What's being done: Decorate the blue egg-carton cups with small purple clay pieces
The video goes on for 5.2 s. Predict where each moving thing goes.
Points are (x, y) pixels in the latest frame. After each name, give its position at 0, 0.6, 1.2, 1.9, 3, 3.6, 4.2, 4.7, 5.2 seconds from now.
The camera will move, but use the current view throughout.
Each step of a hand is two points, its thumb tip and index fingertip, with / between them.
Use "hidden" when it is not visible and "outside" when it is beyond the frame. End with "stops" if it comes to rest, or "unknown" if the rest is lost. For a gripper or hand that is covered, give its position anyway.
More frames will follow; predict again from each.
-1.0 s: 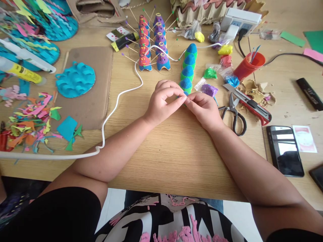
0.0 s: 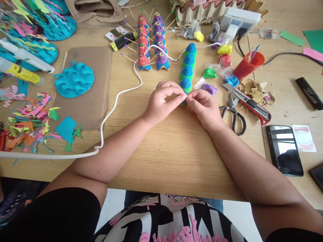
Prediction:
blue and green egg-carton strip: (188, 72) (188, 72) (188, 72) (186, 83) (185, 84) stops
left hand: (186, 95)/(185, 97) (187, 96)/(184, 99) (183, 91)/(181, 93) (180, 90)/(180, 92) (182, 95)/(182, 90) (183, 94)/(182, 90) (184, 96)/(182, 90) (183, 93)/(181, 87) (178, 91)/(180, 88)
right hand: (185, 96)/(187, 101) (183, 97)/(188, 103) (189, 90)/(192, 98) (193, 90)/(191, 97) (190, 89)/(190, 97) (190, 90)/(189, 97) (192, 89)/(190, 96) (191, 89)/(190, 96) (189, 91)/(190, 95)

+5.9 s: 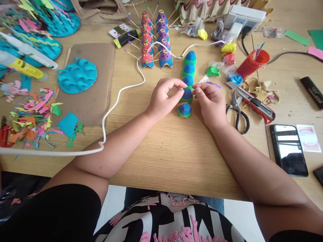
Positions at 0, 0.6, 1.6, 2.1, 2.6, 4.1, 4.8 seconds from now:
left hand: (181, 89)/(184, 87) (179, 89)/(184, 88) (179, 89)/(184, 88) (177, 86)/(181, 83) (180, 86)/(184, 85) (185, 70)/(186, 70) (185, 72)/(187, 72)
right hand: (194, 87)/(191, 88) (193, 87)/(192, 85) (194, 86)/(195, 84) (195, 86)/(198, 87) (197, 85)/(196, 92) (202, 62)/(198, 86) (205, 59)/(200, 91)

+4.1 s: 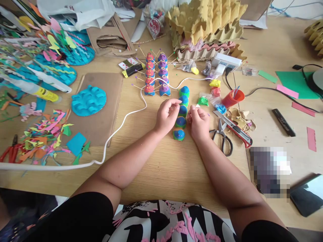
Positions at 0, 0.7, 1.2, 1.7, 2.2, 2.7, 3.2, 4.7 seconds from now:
left hand: (179, 103)/(180, 102) (179, 104)/(181, 104) (188, 111)/(187, 109) (189, 112)/(188, 112) (186, 108)/(185, 109) (186, 108)/(185, 109) (186, 108)/(185, 109) (185, 109)/(187, 107)

